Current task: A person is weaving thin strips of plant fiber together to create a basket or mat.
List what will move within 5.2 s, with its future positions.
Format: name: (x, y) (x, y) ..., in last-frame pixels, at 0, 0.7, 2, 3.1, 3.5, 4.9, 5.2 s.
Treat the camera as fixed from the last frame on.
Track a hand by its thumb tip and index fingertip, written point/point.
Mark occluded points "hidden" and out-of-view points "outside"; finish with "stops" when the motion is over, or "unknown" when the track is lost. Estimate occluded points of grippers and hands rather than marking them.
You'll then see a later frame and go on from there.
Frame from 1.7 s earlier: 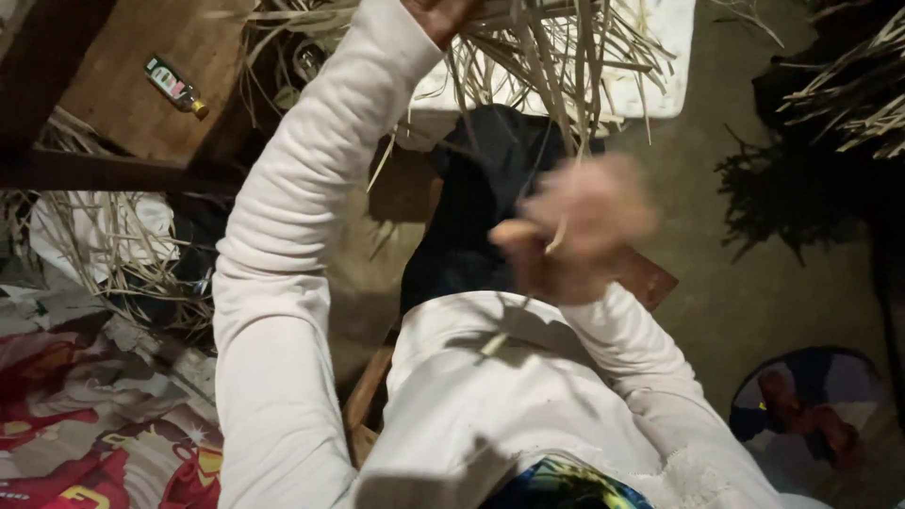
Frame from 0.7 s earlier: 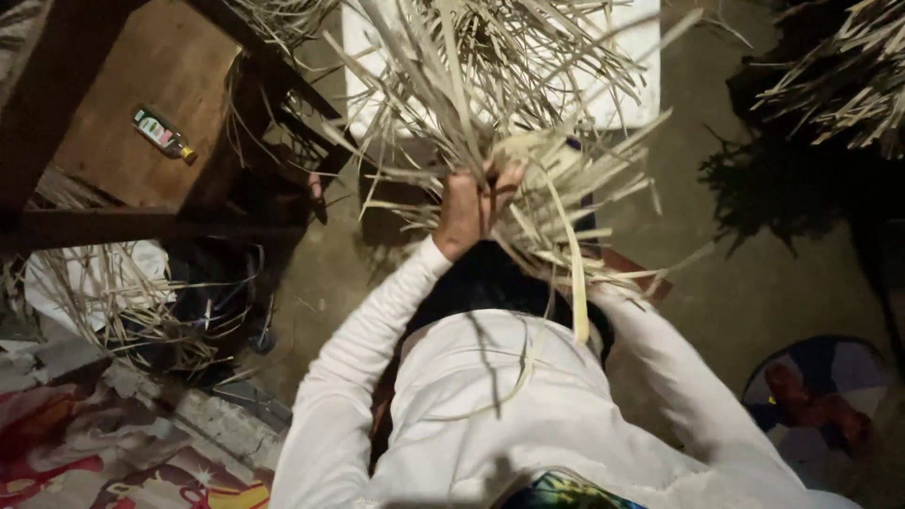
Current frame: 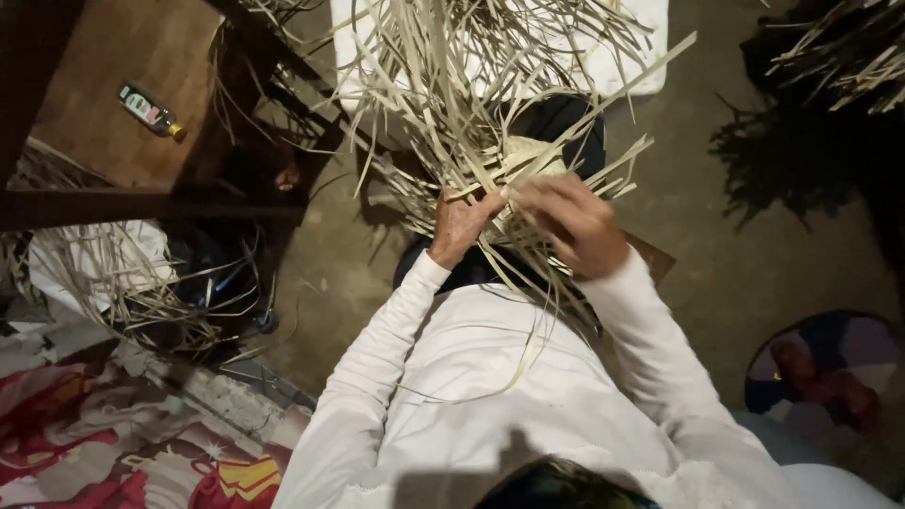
partly woven fiber basket with loose strips: (509, 177) (498, 180) (495, 183) (490, 182) (492, 184) stops
left hand: (516, 181)/(504, 196) (504, 193)/(494, 171) (473, 209)/(474, 208) (471, 212)/(473, 214) (474, 216)/(475, 214) (480, 214)/(479, 210) (482, 218)/(478, 210)
right hand: (527, 219)/(516, 201) (498, 187)/(505, 180) (498, 196)/(498, 172) (462, 224)/(471, 224) (470, 191)/(486, 196) (480, 199)/(483, 196) (480, 198)/(487, 197)

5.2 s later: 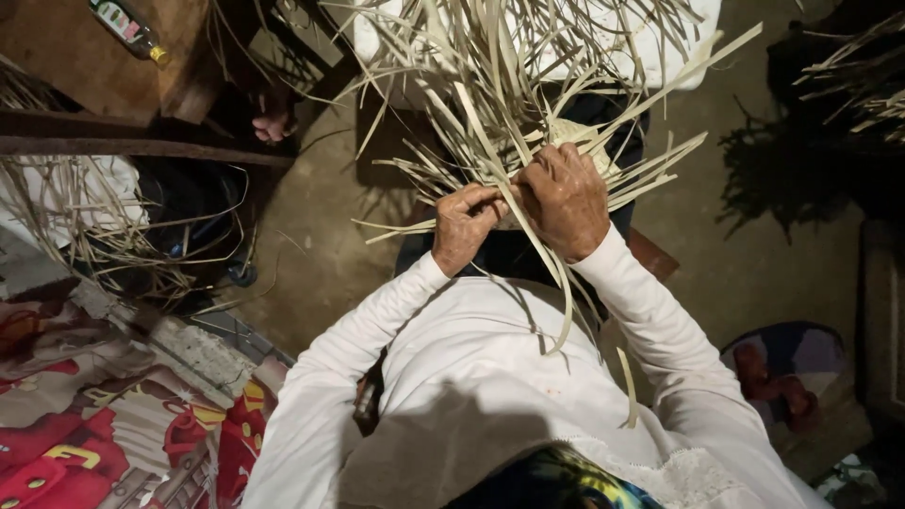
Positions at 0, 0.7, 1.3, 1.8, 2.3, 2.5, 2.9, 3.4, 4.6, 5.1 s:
left hand: (508, 204)/(506, 195) (511, 201)/(506, 193) (502, 200)/(503, 191) (505, 192)/(510, 186) (519, 183)/(513, 184) (519, 185)/(516, 179) (515, 183)/(512, 185) (518, 187)/(516, 198) (532, 189)/(525, 186) (524, 191)/(519, 181)
right hand: (513, 183)/(522, 183) (520, 171)/(535, 175) (509, 190)/(515, 199) (512, 212)/(520, 215) (558, 202)/(549, 186) (542, 194)/(537, 173) (532, 192)/(529, 182) (521, 201)/(527, 194) (532, 160)/(546, 163) (529, 179)/(532, 173)

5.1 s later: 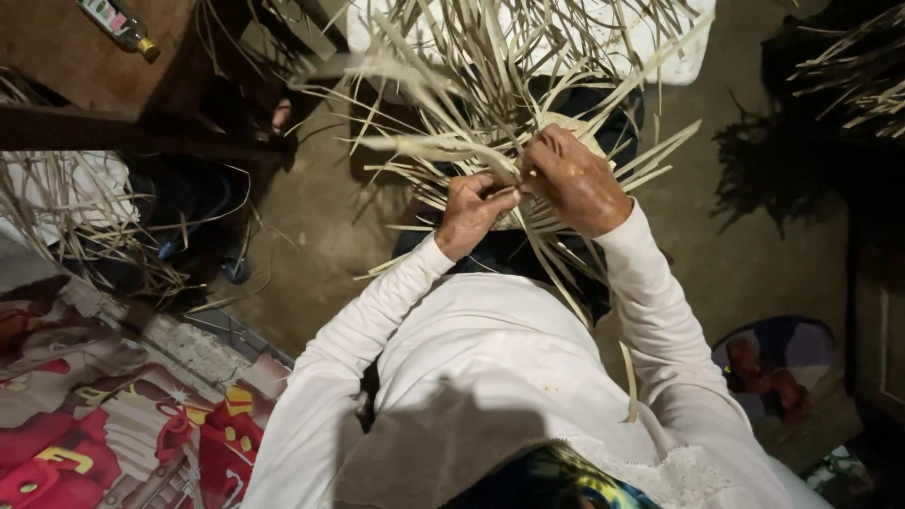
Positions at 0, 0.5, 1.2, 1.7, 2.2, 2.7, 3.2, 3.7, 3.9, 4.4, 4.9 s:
partly woven fiber basket with loose strips: (532, 170) (541, 169) (539, 171) (537, 173) (535, 173) (540, 172) (537, 172) (539, 170) (543, 173) stops
left hand: (521, 187)/(516, 177) (519, 186)/(518, 194) (522, 179)/(520, 187) (523, 183)/(521, 197) (517, 187)/(518, 195) (533, 176)/(525, 185) (538, 191)/(530, 198) (534, 182)/(528, 195) (532, 179)/(517, 201) (551, 181)/(549, 181) (533, 177)/(510, 197)
right hand: (525, 174)/(528, 168) (539, 195)/(546, 204) (574, 180)/(565, 174) (558, 184)/(542, 174) (527, 185)/(541, 186) (568, 165)/(583, 131) (534, 179)/(539, 152) (539, 193)/(554, 188) (546, 214)/(557, 217) (546, 227)/(553, 231) (547, 206)/(549, 188)

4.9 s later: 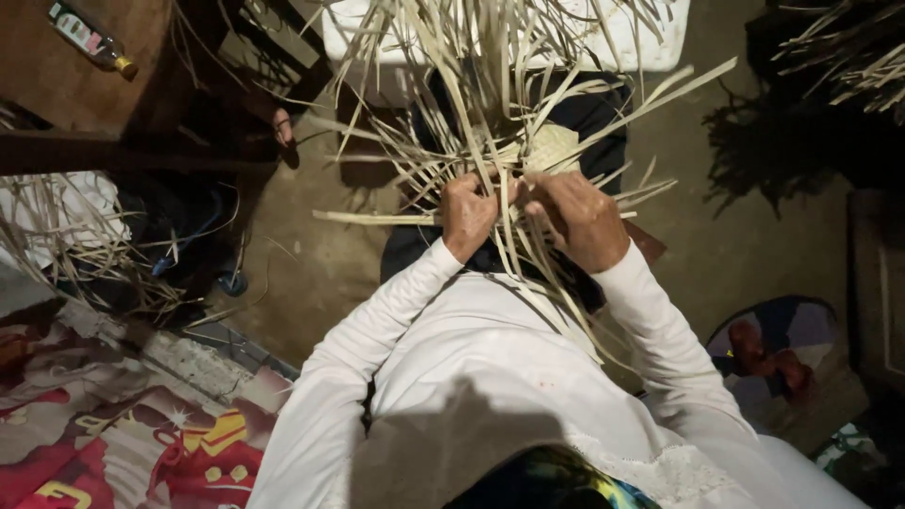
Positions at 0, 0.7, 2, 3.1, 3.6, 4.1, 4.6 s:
partly woven fiber basket with loose strips: (526, 173) (528, 176) (519, 175) (504, 177) (511, 177) stops
left hand: (513, 174)/(492, 195) (508, 186)/(492, 199) (494, 201)/(474, 206) (389, 226)/(386, 216) (477, 197)/(477, 205) (476, 206)/(483, 208) (475, 213)/(473, 221)
right hand: (527, 202)/(527, 184) (520, 241)/(541, 242) (513, 197)/(510, 176) (490, 215)/(474, 194) (488, 216)/(482, 204) (474, 214)/(489, 200) (483, 221)/(498, 227)

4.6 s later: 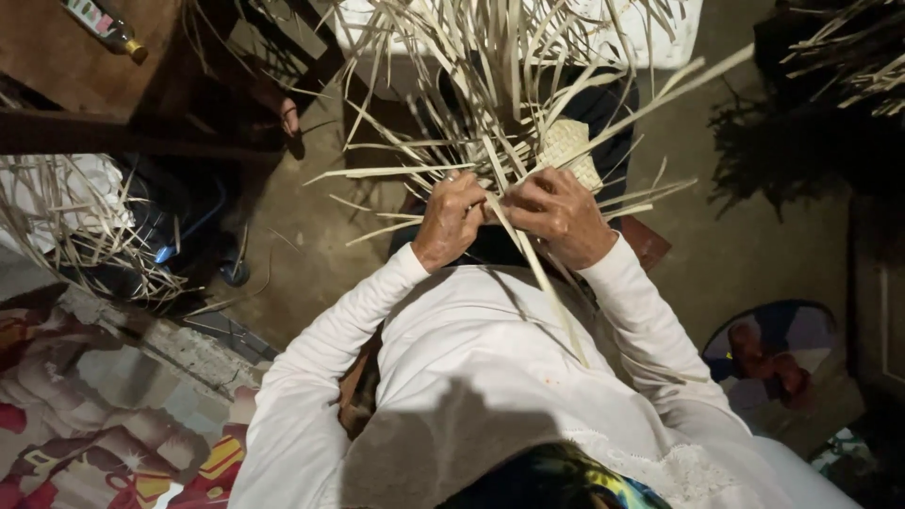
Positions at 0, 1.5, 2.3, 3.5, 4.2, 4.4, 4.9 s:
left hand: (486, 205)/(485, 212) (498, 193)/(502, 183) (500, 198)/(504, 189) (522, 183)/(516, 181) stops
right hand: (497, 210)/(512, 217) (564, 162)/(577, 166) (514, 185)/(513, 181) (544, 202)/(541, 211) (544, 192)/(527, 181) (547, 189)/(534, 181) (535, 193)/(531, 177)

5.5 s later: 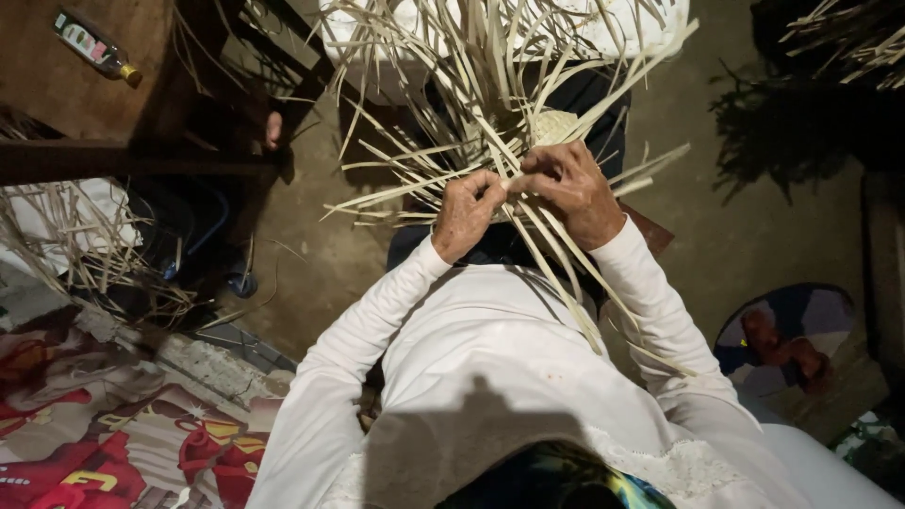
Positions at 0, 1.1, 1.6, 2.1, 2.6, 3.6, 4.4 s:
left hand: (507, 183)/(506, 192) (520, 186)/(513, 186) (517, 188)/(512, 185) (519, 187)/(514, 193) (527, 181)/(519, 197) (514, 197)/(506, 206) (533, 195)/(530, 185)
right hand: (519, 199)/(516, 188) (519, 159)/(535, 159) (511, 187)/(520, 169) (523, 204)/(535, 199) (560, 228)/(556, 219) (534, 164)/(535, 167) (534, 182)/(533, 176)

